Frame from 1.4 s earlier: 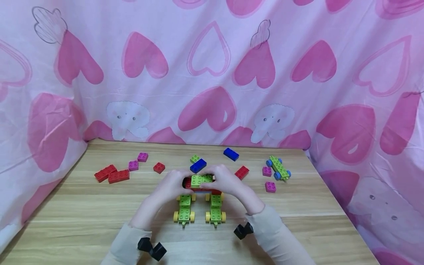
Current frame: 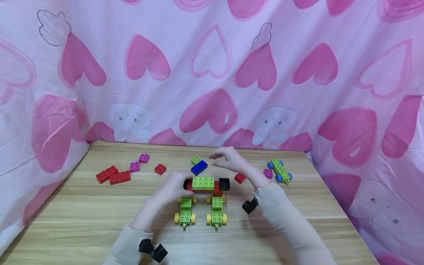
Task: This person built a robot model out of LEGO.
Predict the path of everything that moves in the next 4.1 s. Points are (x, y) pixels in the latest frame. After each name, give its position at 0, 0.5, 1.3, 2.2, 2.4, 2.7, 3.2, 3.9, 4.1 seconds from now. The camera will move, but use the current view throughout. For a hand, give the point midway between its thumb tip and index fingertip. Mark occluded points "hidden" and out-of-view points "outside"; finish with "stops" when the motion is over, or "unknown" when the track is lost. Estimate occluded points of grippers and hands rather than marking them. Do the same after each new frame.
right hand: (210, 161) (207, 162) (201, 169) (201, 169) (201, 169) (202, 170) stops

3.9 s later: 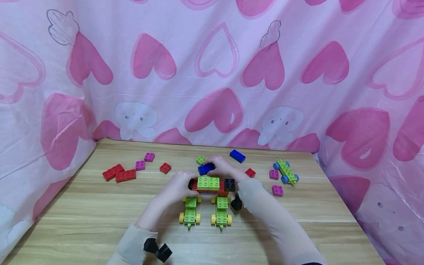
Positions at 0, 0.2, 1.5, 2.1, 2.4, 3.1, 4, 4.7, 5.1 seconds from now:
blue 2x4 brick: (207, 169) (208, 169) (218, 166) (210, 175) (210, 177) stops
right hand: (204, 171) (204, 171) (216, 167) (207, 177) (206, 179) stops

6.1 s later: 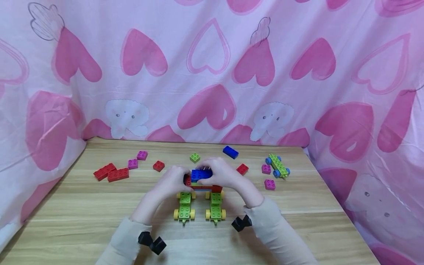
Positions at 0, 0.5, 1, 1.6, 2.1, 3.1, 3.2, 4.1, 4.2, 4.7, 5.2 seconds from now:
right hand: (197, 177) (196, 177) (196, 177) (196, 178) (196, 178) (196, 178) (197, 176) (225, 147) (227, 147) (231, 149) (231, 152)

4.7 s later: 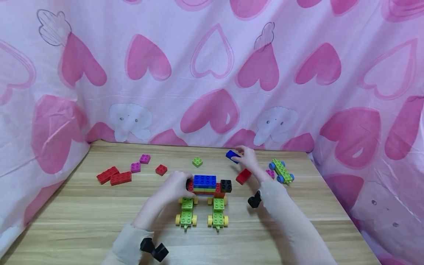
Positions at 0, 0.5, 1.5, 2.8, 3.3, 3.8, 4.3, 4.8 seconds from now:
blue 2x4 brick: (234, 156) (234, 155) (233, 155) (231, 159) (226, 166) (223, 165) (213, 168) (206, 174)
left hand: (195, 192) (196, 192) (196, 192) (195, 192) (196, 192) (199, 187) stops
right hand: (234, 153) (234, 156) (233, 156) (231, 160) (226, 166) (222, 165) (212, 168) (204, 174)

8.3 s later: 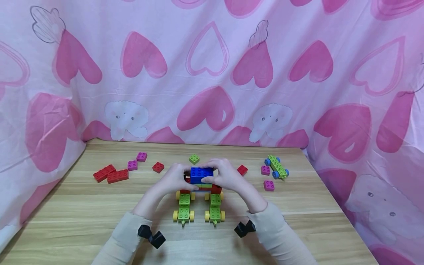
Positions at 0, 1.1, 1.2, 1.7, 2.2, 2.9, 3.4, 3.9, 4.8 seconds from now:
left hand: (199, 183) (198, 184) (198, 184) (199, 184) (199, 184) (198, 184) (199, 183) (182, 174) (131, 165)

